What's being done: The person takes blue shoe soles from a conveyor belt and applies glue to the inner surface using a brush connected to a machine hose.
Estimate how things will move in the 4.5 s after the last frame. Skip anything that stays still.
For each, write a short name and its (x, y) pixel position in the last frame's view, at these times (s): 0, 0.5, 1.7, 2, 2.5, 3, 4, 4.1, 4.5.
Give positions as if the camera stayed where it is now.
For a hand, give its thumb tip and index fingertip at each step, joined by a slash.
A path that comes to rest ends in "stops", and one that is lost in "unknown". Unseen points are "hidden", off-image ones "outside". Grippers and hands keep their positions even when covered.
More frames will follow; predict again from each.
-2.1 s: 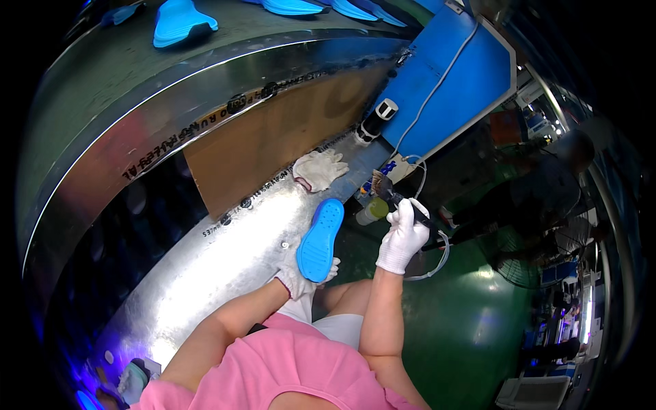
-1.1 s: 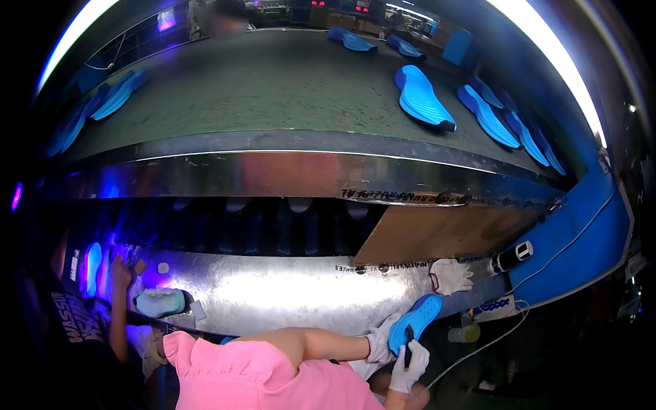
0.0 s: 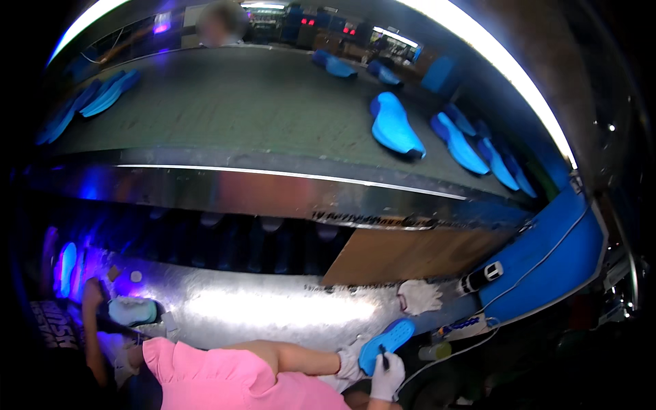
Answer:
black glue brush with hose: (384, 359) (381, 360) (378, 359) (376, 360) (377, 360) (394, 367) (410, 368) (412, 365) (402, 357)
blue shoe sole: (386, 344) (385, 341) (383, 337) (381, 337) (383, 339) (388, 344) (388, 345) (388, 344) (396, 334)
left hand: (375, 335)/(383, 347) (375, 333)/(383, 345) (360, 327)/(380, 344) (358, 326)/(378, 343) (362, 328)/(379, 345) (376, 335)/(394, 349) (370, 331)/(390, 356) (370, 331)/(391, 355) (375, 326)/(394, 337)
right hand: (378, 356)/(385, 354) (375, 361)/(381, 354) (372, 355)/(378, 353) (370, 355)/(377, 352) (372, 356)/(378, 353) (388, 359)/(391, 359) (409, 361)/(413, 362) (411, 358)/(415, 359) (392, 351)/(401, 348)

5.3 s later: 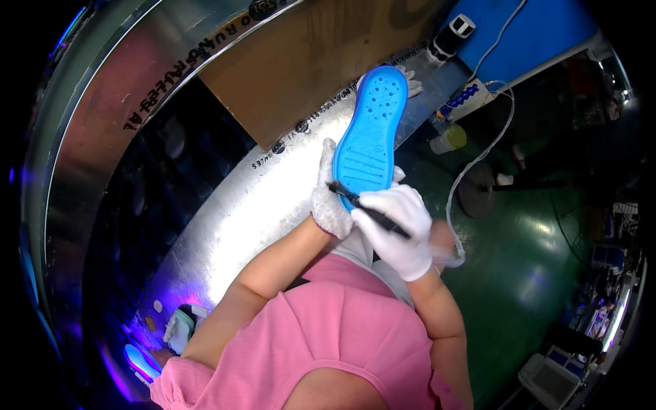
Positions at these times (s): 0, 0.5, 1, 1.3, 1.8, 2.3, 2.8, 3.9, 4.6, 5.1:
black glue brush with hose: (371, 212) (369, 214) (371, 195) (367, 201) (382, 192) (406, 185) (413, 219) (374, 172) (352, 150) (411, 134)
blue shoe sole: (370, 137) (370, 127) (381, 144) (376, 146) (370, 133) (357, 118) (63, 72) stops
left hand: (323, 141)/(381, 143) (321, 114)/(374, 121) (349, 110)/(373, 116) (351, 121)/(374, 115) (343, 100)/(364, 100) (308, 94)/(339, 100) unknown
right hand: (363, 206)/(371, 196) (366, 211)/(367, 200) (369, 207)/(357, 186) (372, 213)/(356, 193) (386, 214)/(366, 192) (392, 201)/(390, 188) (399, 240)/(418, 198) (375, 176)/(374, 158) (343, 148)/(343, 137) (406, 132)/(410, 125)

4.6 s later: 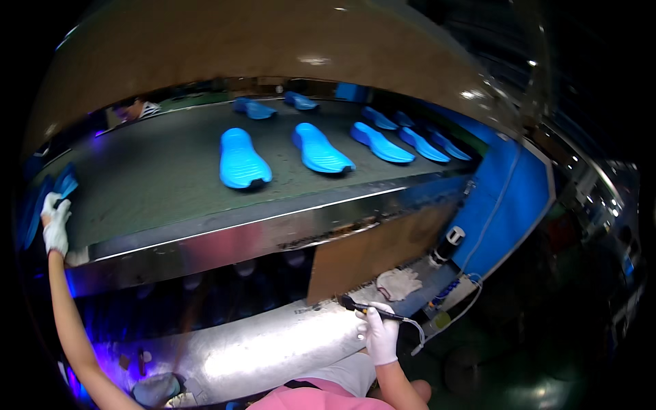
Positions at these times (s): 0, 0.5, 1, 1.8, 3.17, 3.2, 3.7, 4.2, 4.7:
black glue brush with hose: (373, 312) (407, 306) (401, 312) (361, 340) (354, 347) (354, 349) (356, 346) (373, 343) (389, 342)
blue shoe sole: (64, 188) (296, 265) (336, 320) (351, 313) (355, 297) (357, 299) (371, 317) (369, 316) (366, 307)
left hand: (61, 204)/(59, 202) (293, 355)/(297, 351) (313, 324)/(322, 323) (330, 312)/(358, 317) (330, 287)/(367, 298) (332, 287)/(366, 297) (351, 308)/(364, 301) (350, 311)/(362, 288) (346, 307)/(361, 290)
right hand: (368, 309)/(369, 304) (404, 304)/(407, 301) (403, 310)/(403, 308) (360, 334)/(363, 329) (356, 354)/(352, 346) (356, 355)/(352, 346) (353, 346)/(353, 338) (369, 346)/(369, 336) (380, 346)/(379, 334)

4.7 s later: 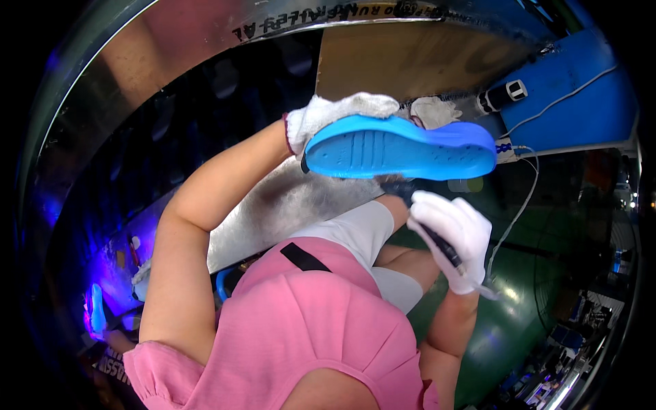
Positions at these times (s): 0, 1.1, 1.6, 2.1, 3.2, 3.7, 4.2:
black glue brush with hose: (430, 228) (413, 222) (340, 190) (333, 178) (333, 159) (353, 163) (383, 177)
right hand: (413, 226)/(419, 210) (416, 232)/(433, 209) (326, 198)/(333, 181) (319, 186)/(327, 167) (328, 164)/(333, 153) (342, 165)/(347, 153) (379, 175)/(378, 171)

